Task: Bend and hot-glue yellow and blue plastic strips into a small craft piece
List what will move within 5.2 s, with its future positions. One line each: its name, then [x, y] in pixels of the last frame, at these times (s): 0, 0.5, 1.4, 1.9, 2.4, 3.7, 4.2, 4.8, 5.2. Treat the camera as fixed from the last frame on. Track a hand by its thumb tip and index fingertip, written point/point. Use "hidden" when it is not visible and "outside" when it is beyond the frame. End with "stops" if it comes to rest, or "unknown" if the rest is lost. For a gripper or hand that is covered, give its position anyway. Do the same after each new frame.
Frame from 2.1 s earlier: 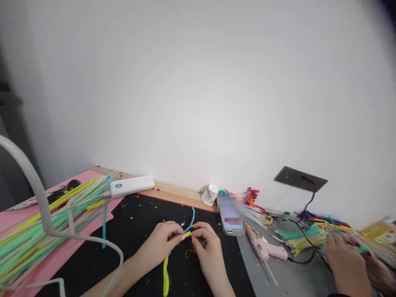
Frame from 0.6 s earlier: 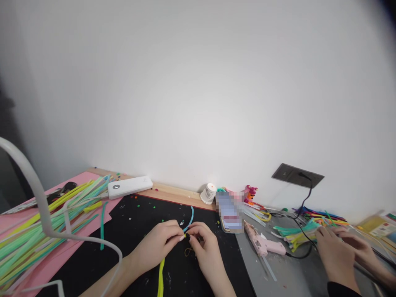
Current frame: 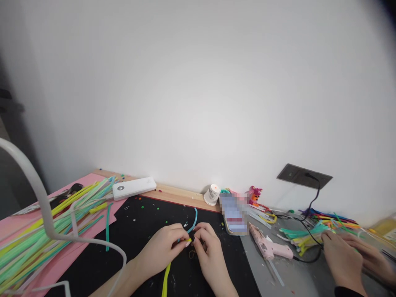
yellow pipe cleaner: [168, 269] [174, 262] [181, 245] [181, 243] [178, 244] [186, 241] [189, 244] [189, 242] [187, 236]
left hand: [187, 240]/[188, 248] [188, 241]/[189, 244] [189, 237]/[193, 241] [188, 228]/[188, 245] [187, 227]/[186, 243] unknown
right hand: [197, 237]/[194, 247] [201, 234]/[196, 242] [203, 230]/[197, 232] [200, 232]/[196, 235] [198, 232]/[195, 237] [195, 232]/[195, 242] [193, 235]/[196, 243] [194, 237]/[197, 243] [195, 235]/[198, 239]

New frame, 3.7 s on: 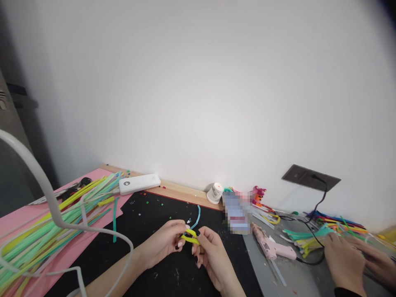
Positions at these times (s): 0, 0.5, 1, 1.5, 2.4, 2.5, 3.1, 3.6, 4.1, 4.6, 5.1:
yellow pipe cleaner: [189, 237] [192, 240] [192, 238] [190, 232] [195, 230] [195, 229] [193, 227] [195, 228] stops
right hand: [198, 229]/[199, 238] [196, 232]/[199, 239] [197, 233]/[200, 239] [198, 232]/[201, 235] [200, 232]/[199, 225] [200, 232]/[198, 225] [203, 232]/[203, 228] [205, 230]/[206, 225] [205, 230]/[205, 222] [201, 233]/[202, 228] [201, 232]/[200, 233]

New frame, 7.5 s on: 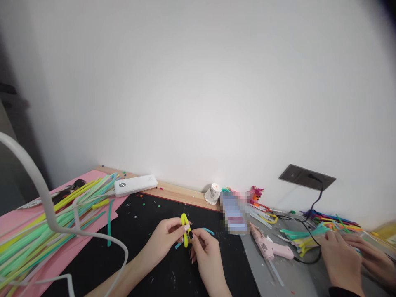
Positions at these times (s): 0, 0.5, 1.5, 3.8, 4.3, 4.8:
yellow pipe cleaner: [186, 227] [186, 225] [182, 223] [194, 226] [191, 223] [189, 222]
pink hot glue gun: [268, 247] [268, 247] [268, 247] hidden hidden [212, 225]
left hand: [191, 226]/[191, 230] [191, 227]/[195, 226] [183, 215]/[187, 216] [188, 228]/[189, 236] [188, 225]/[186, 234] [189, 223]/[187, 232]
right hand: [192, 232]/[187, 241] [199, 228]/[197, 234] [279, 240]/[271, 229] unknown

